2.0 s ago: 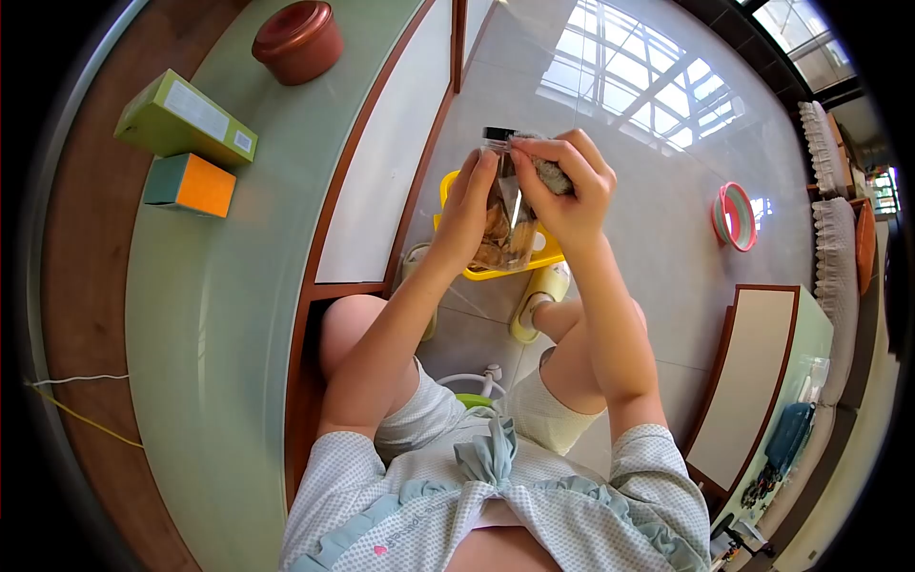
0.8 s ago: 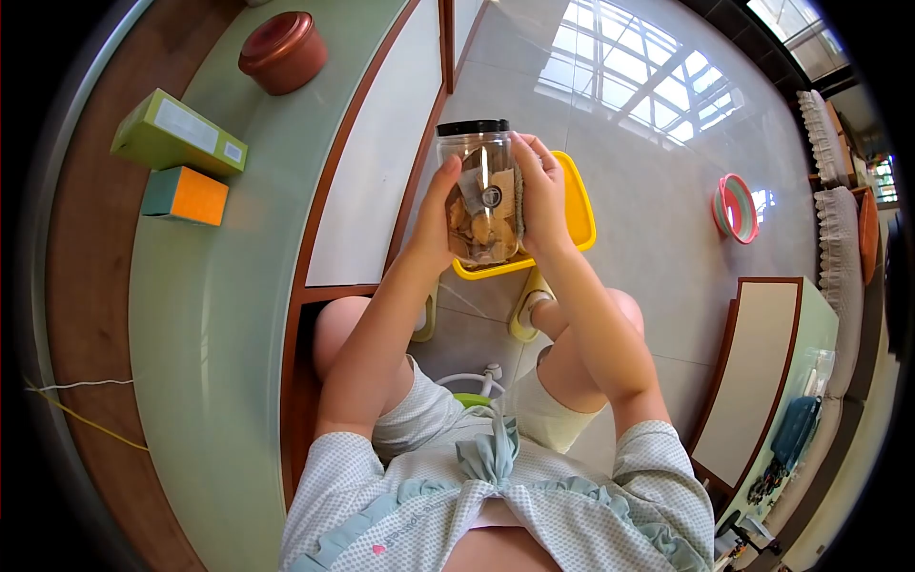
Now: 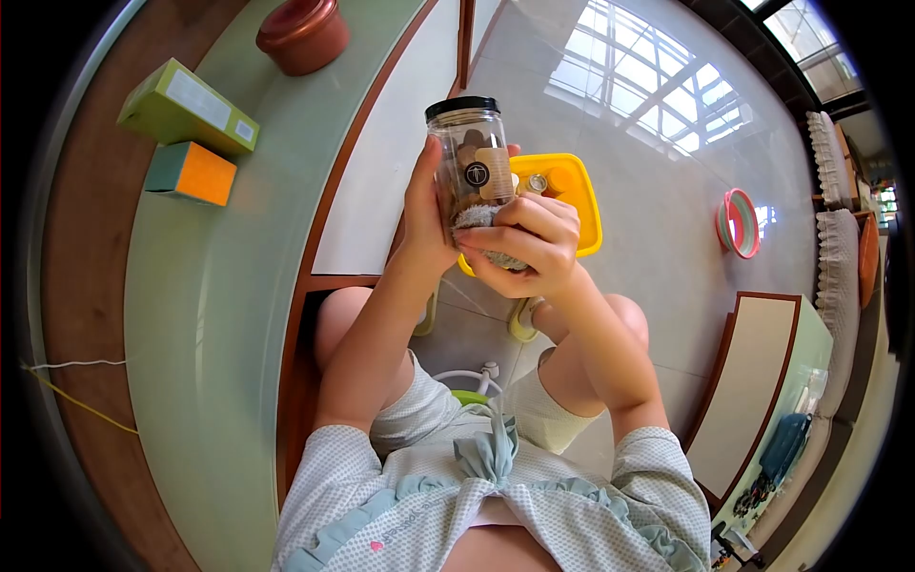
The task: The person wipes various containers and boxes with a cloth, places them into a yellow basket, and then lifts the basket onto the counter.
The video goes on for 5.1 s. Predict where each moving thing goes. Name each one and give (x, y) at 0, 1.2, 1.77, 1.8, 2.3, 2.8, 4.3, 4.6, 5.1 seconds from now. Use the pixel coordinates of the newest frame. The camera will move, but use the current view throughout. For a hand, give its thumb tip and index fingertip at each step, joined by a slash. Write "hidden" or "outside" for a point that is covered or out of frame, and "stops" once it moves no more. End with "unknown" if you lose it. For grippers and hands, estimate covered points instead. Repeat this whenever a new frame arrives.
clear jar with black lid: (473, 169) (455, 177) (493, 210) (492, 210) (495, 207) (492, 203) (468, 182) (489, 195) (491, 202)
gray cleaning cloth: (488, 236) (504, 225) (555, 181) (554, 178) (561, 171) (558, 183) (528, 202) (544, 174) (530, 240)
left hand: (426, 136)/(498, 143) (385, 133)/(479, 137) (460, 141)/(515, 164) (460, 141)/(518, 165) (466, 143)/(515, 162) (458, 136)/(513, 156) (417, 123)/(487, 122) (452, 139)/(499, 151) (466, 150)/(501, 153)
right hand: (477, 243)/(470, 238) (474, 227)/(481, 210) (511, 166)/(516, 151) (514, 160)/(518, 145) (543, 143)/(538, 139) (541, 156)/(536, 155) (498, 181)/(504, 175) (532, 137)/(525, 133) (514, 161)/(497, 159)

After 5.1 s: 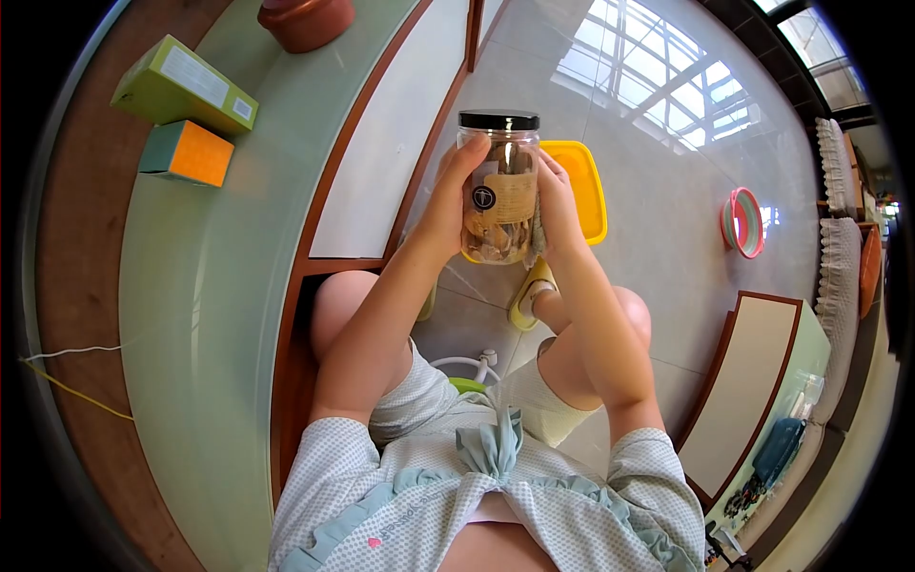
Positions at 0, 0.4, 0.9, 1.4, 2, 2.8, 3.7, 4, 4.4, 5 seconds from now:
clear jar with black lid: (499, 187) (477, 164) (448, 134) (494, 108) (507, 153) (494, 154) (507, 159) stops
gray cleaning cloth: (538, 229) (509, 226) (470, 224) (524, 179) (551, 148) (546, 146) (554, 143) (545, 154) (547, 146) (571, 163)
left hand: (475, 131)/(512, 137) (427, 107)/(490, 114) (392, 104)/(438, 101) (454, 120)/(389, 68) (520, 176)/(506, 111) (522, 185)/(489, 125) (519, 182)/(492, 122) (518, 179)/(491, 126) (515, 177)/(493, 124) (533, 191)/(502, 148)
right hand: (524, 146)/(506, 143) (516, 153)/(483, 162) (478, 181)/(487, 149) (512, 145)/(538, 126) (492, 176)/(545, 113) (503, 161)/(532, 144) (513, 161)/(545, 126) (508, 163)/(531, 146) (514, 160)/(529, 133) (516, 177)/(502, 170)

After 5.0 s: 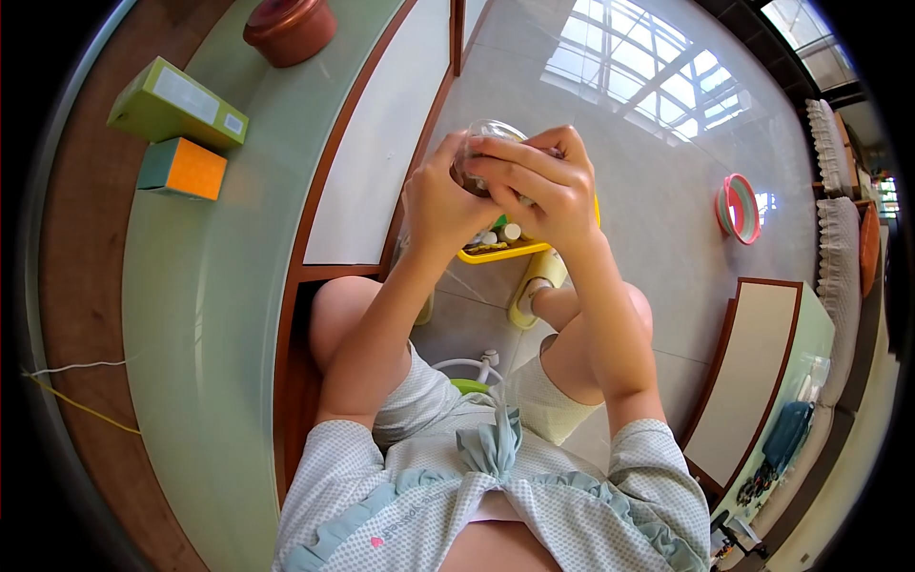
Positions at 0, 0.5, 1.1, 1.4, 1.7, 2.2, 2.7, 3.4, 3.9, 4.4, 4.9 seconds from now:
clear jar with black lid: (483, 154) (478, 177) (469, 161) (510, 193) (552, 188) (571, 202) (536, 197) (507, 191) hidden hidden hidden
gray cleaning cloth: (548, 154) (558, 168) (531, 212) (558, 213) (585, 204) (588, 209) (549, 205) (518, 198) (498, 174) (452, 122) (378, 63)
left hand: (515, 187)/(482, 147) (467, 134)/(490, 132) (427, 138)/(477, 138) (475, 177)/(523, 174) (519, 191)/(528, 194) (560, 236)/(555, 207) (544, 223)/(526, 205) (516, 207)/(517, 205) (514, 172)/(524, 173) (425, 131)/(431, 109) (311, 61)/(279, 47)
right hand: (495, 173)/(480, 167) (539, 155)/(533, 149) (496, 229)/(530, 165) (529, 224)/(554, 176) (556, 214)/(582, 177) (574, 219)/(588, 188) (537, 214)/(552, 186) (514, 204)/(520, 180) (510, 170)/(532, 156) (432, 123)/(439, 100) (352, 56)/(357, 57)

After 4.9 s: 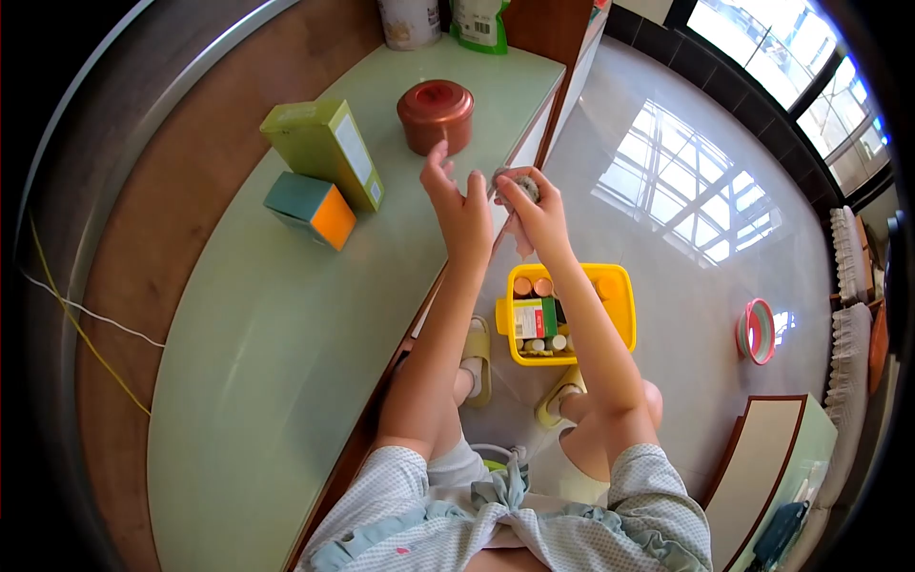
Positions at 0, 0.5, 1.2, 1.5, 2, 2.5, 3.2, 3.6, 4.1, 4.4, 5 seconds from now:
gray cleaning cloth: (519, 192) (481, 137) (506, 159) (540, 194) (650, 282) (661, 320) (658, 301) (659, 273) (645, 272) (648, 280) (640, 291)
round copper tin: (436, 117) (436, 118) (464, 133) (506, 146) (616, 238) (624, 286) (612, 289) (610, 276) (597, 280) stops
left hand: (474, 174)/(444, 145) (451, 145)/(409, 128) (468, 151)/(417, 135) (511, 152)/(475, 128) (617, 278)/(603, 204) (624, 269)/(625, 266) (591, 257)/(614, 260) (583, 242)/(620, 254) (591, 255)/(613, 253) (586, 247)/(606, 252) (594, 258)/(601, 248)
right hand: (503, 180)/(502, 179) (466, 135)/(475, 100) (486, 168)/(500, 123) (525, 198)/(540, 162) (630, 281)/(646, 245) (646, 321)/(654, 284) (647, 289)/(638, 276) (658, 273)/(660, 257) (640, 284)/(647, 259) (637, 284)/(644, 261) (626, 297)/(634, 282)

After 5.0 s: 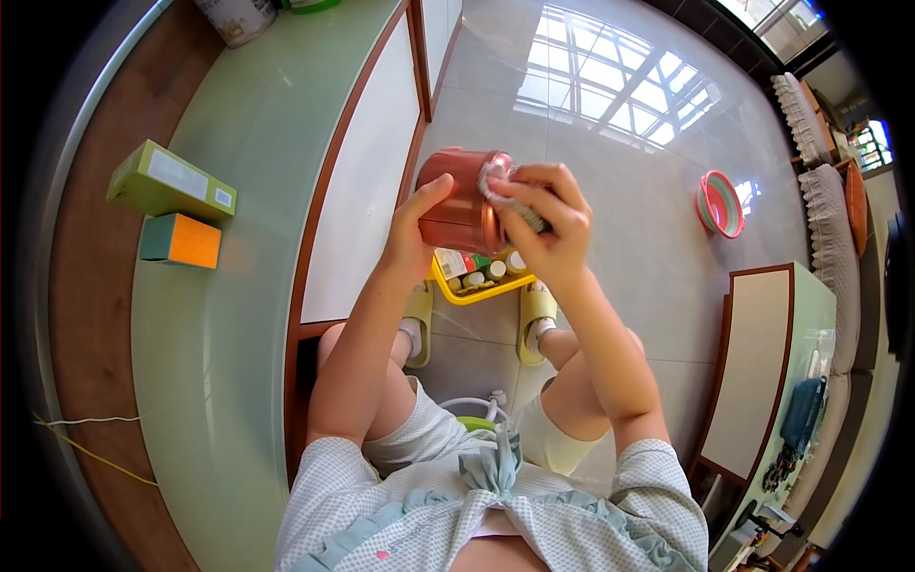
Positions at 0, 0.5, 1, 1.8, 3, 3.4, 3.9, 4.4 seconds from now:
gray cleaning cloth: (510, 193) (530, 204) (526, 210) (553, 200) (477, 202) (530, 189) (526, 207) (531, 204)
round copper tin: (466, 202) (470, 203) (470, 202) (483, 206) (467, 194) (484, 207) (475, 191) (472, 198)
left hand: (440, 172)/(461, 158) (458, 186)/(469, 153) (460, 195)/(461, 143) (443, 193)/(469, 146) (419, 181)/(457, 165) (478, 198)/(469, 162) (425, 173)/(466, 154) (407, 176)/(460, 154)
right hand: (497, 206)/(495, 184) (511, 201)/(521, 170) (507, 204)/(512, 182) (544, 159)/(535, 171) (473, 211)/(471, 191) (522, 176)/(525, 170) (512, 205)/(513, 190) (516, 206)/(518, 189)

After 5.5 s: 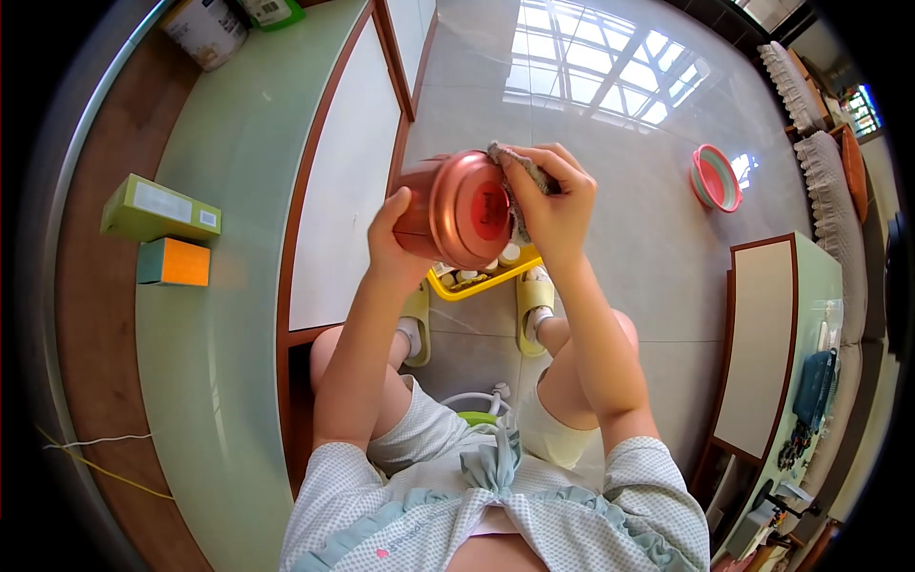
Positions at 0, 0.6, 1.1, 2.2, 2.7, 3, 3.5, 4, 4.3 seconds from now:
gray cleaning cloth: (520, 174) (494, 176) (442, 189) (490, 204) (468, 218) (508, 190) (489, 162) (470, 163) (406, 196)
round copper tin: (453, 209) (440, 181) (436, 185) (436, 205) (440, 204) (443, 202) (438, 189) (421, 173) (414, 179)
left hand: (402, 188)/(446, 160) (381, 172)/(440, 150) (374, 181)/(428, 159) (391, 196)/(420, 168) (383, 196)/(424, 167) (372, 185)/(424, 165) (354, 180)/(411, 156) (430, 194)/(408, 153) (399, 189)/(399, 157)
right hand: (507, 161)/(509, 148) (473, 174)/(478, 156) (439, 205)/(434, 190) (469, 192)/(478, 179) (458, 214)/(458, 202) (504, 159)/(494, 157) (438, 236)/(484, 135) (434, 225)/(474, 139) (431, 225)/(410, 200)

